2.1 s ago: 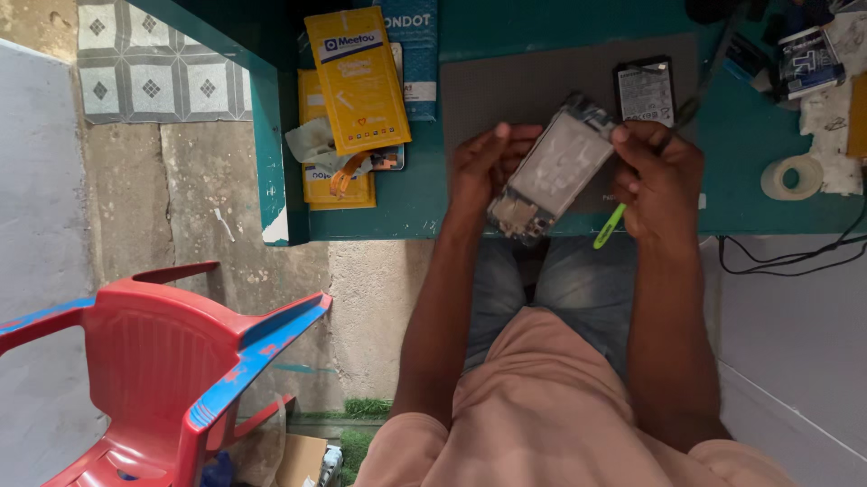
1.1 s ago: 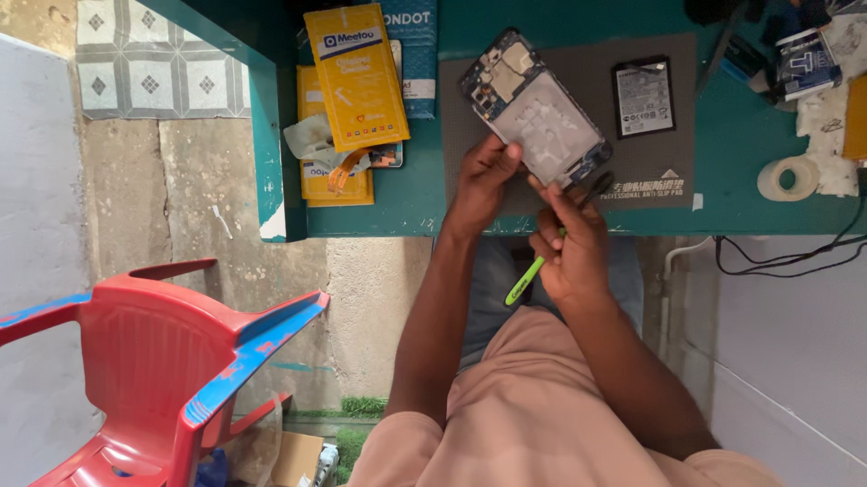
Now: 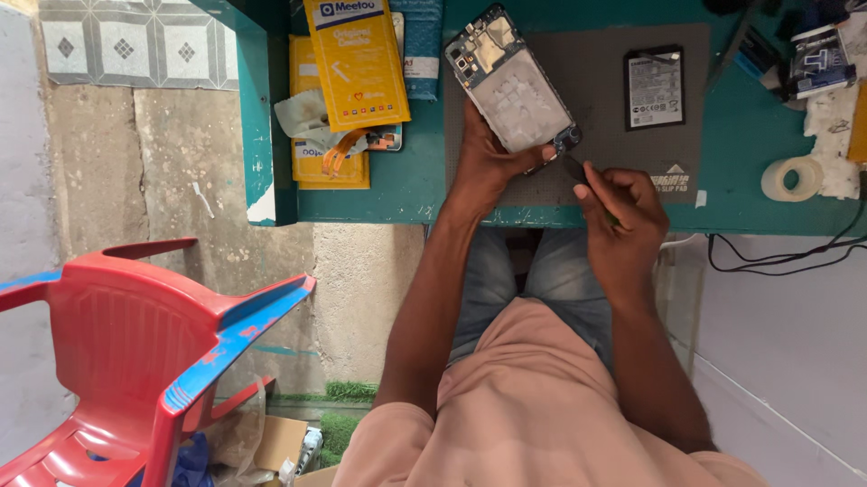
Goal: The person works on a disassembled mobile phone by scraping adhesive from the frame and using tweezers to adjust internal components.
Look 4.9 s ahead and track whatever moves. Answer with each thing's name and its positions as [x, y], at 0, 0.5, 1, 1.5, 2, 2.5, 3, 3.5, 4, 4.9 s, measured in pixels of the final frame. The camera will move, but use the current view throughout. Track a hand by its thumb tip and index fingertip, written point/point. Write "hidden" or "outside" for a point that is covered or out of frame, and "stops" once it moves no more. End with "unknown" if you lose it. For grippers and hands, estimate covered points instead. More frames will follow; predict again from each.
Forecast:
green and black toothbrush: [589, 183] [583, 177] [582, 167] [587, 171] [584, 167] [586, 168] [586, 166] [589, 166] [606, 165] [586, 164]
left hand: [550, 153]/[500, 80] [549, 148]/[497, 79] [546, 146]/[495, 78] [543, 145]/[495, 79] [541, 138]/[495, 75] stops
right hand: [575, 187]/[587, 164] [578, 180]/[580, 159] [582, 168]/[578, 151] [586, 168]/[572, 148] [578, 170]/[566, 149] [571, 165]/[564, 148] [574, 164]/[565, 144] [578, 167]/[564, 145] [594, 175]/[591, 143] [584, 159]/[576, 138]

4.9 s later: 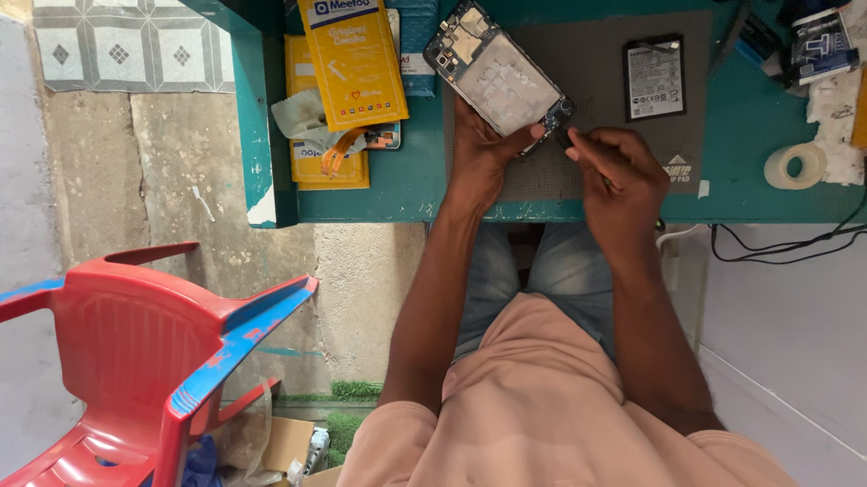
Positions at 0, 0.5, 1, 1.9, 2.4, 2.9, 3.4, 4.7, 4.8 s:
green and black toothbrush: [583, 157] [585, 158] [581, 156] [603, 169] [605, 176] [551, 409] hidden [678, 172] [673, 147]
right hand: [581, 152]/[572, 131] [586, 153]/[577, 135] [582, 153]/[571, 134] [582, 155]/[565, 127] [573, 160]/[557, 139] outside/[503, 328] [630, 304]/[638, 275] [618, 163]/[623, 144] [606, 141]/[604, 128]

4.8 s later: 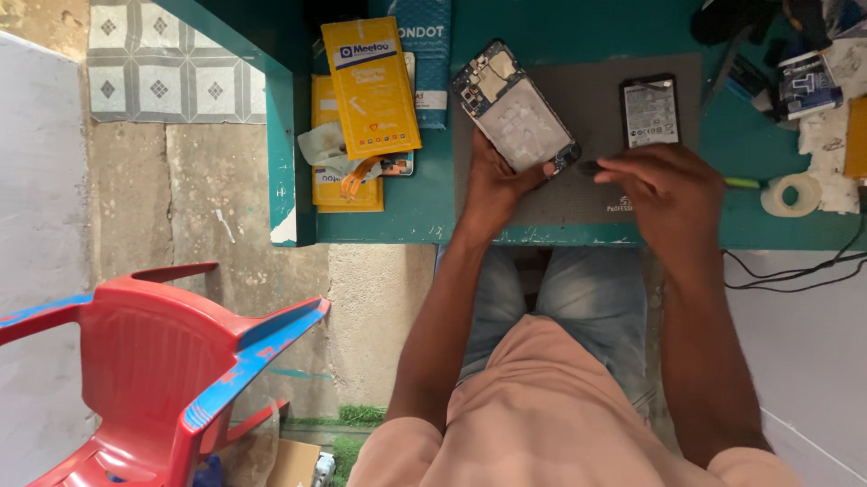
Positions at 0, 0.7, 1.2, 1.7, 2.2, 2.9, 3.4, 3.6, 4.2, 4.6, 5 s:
disassembled phone frame: [516, 112] [529, 115] [549, 156] [539, 173] stops
green and black toothbrush: [671, 176] [615, 121] [625, 173] [627, 168] [597, 124] [601, 124] [577, 137] [578, 138] [569, 102] stops
metal tweezers: [722, 68] [722, 68] [722, 68] [722, 68] [722, 68] [722, 68] [722, 68] [722, 68] [745, 101] [760, 122] [681, 150]
left hand: [551, 168]/[506, 107] [558, 176]/[517, 117] [529, 141]/[533, 130] [529, 144]/[534, 135] [534, 146]/[537, 136] [540, 150]/[542, 139] [542, 150]/[543, 140] [539, 149]/[540, 144] [533, 146]/[536, 135] [535, 149]/[537, 137] [542, 149]/[543, 138]
right hand: [608, 170]/[605, 158] [609, 126]/[614, 115] [590, 179]/[600, 164] [606, 179]/[615, 155] [624, 92]/[623, 63] [604, 167]/[614, 150] [592, 171]/[597, 153] [591, 171]/[598, 146] [726, 76]/[727, 88] [738, 158]/[742, 160] [635, 150]/[656, 125]

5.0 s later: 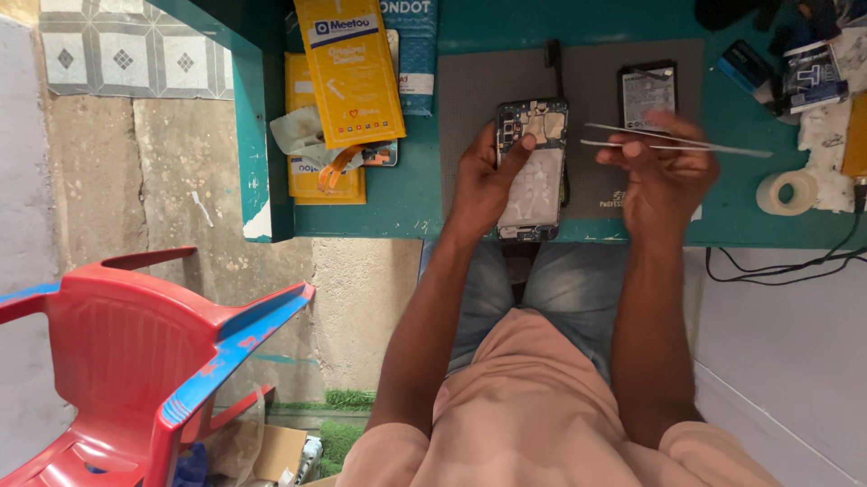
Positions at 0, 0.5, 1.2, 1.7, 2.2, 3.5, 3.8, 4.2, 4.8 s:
metal tweezers: [677, 142] [663, 143] [653, 150] [652, 149] [653, 140] [641, 143] [637, 143] [641, 142] [658, 155]
right hand: [628, 141]/[651, 115] [619, 141]/[618, 137] [606, 145]/[609, 139] [606, 143]/[610, 138] [610, 137]/[611, 135] [619, 128]/[605, 143] [620, 129]/[604, 149] [627, 128]/[610, 148] [633, 151]/[620, 149]

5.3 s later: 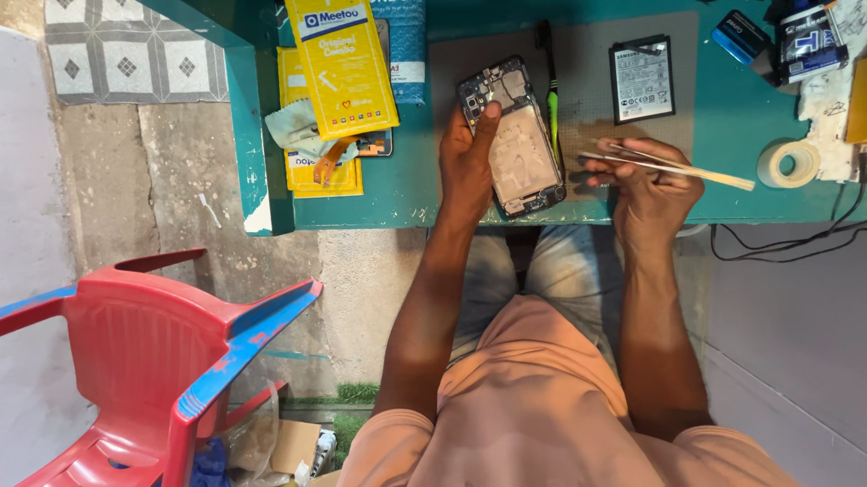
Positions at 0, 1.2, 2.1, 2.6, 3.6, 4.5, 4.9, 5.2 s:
disassembled phone frame: [512, 138] [520, 147] [532, 156] [537, 157] [534, 171] [542, 175] [548, 175] [543, 164]
metal tweezers: [667, 165] [604, 165] [611, 181] [622, 181] [614, 187] [623, 192] [632, 194] [625, 185]
left hand: [493, 107]/[498, 94] [523, 116]/[517, 107] [532, 127]/[533, 109] [534, 121]/[534, 119] [533, 142]/[534, 124] [513, 130]/[512, 101] [229, 150]/[218, 127] outside
right hand: [624, 160]/[630, 141] [576, 159]/[579, 133] [565, 161]/[565, 142] [570, 162]/[568, 143] [567, 170]/[563, 153] [575, 173]/[571, 159] [585, 176]/[582, 162] [582, 169]/[582, 155]

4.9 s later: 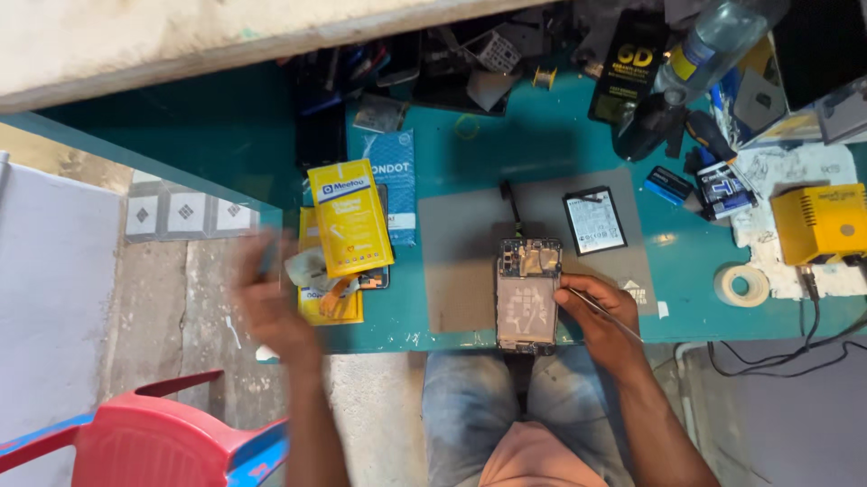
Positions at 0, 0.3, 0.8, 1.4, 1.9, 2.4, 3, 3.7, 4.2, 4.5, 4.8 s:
disassembled phone frame: [528, 295] [523, 285] [523, 284] [511, 287] [499, 276] [493, 265] [490, 267] [488, 263] [493, 269] [495, 271] [500, 275]
metal tweezers: [603, 313] [596, 305] [595, 300] [579, 302] [590, 281] [603, 328] [583, 353] [588, 346] [613, 313] [607, 282] [576, 286]
left hand: [264, 282]/[258, 264] [22, 430]/[24, 414] [149, 425]/[131, 412] [505, 285]/[500, 261] [496, 274]/[487, 256] [505, 279]/[474, 247] [510, 283]/[472, 251] [515, 290]/[471, 249] [509, 285]/[478, 250] [509, 286]/[479, 248] [515, 290]/[487, 251]
right hand: [559, 296]/[557, 284] [556, 290]/[556, 278] [551, 283]/[550, 273] [538, 286]/[539, 272] [571, 274]/[577, 241] [586, 330]/[586, 297] [555, 342]/[566, 321] [563, 335]/[574, 318] [649, 285]/[598, 317] [575, 281]/[557, 282] [533, 294]/[534, 288]

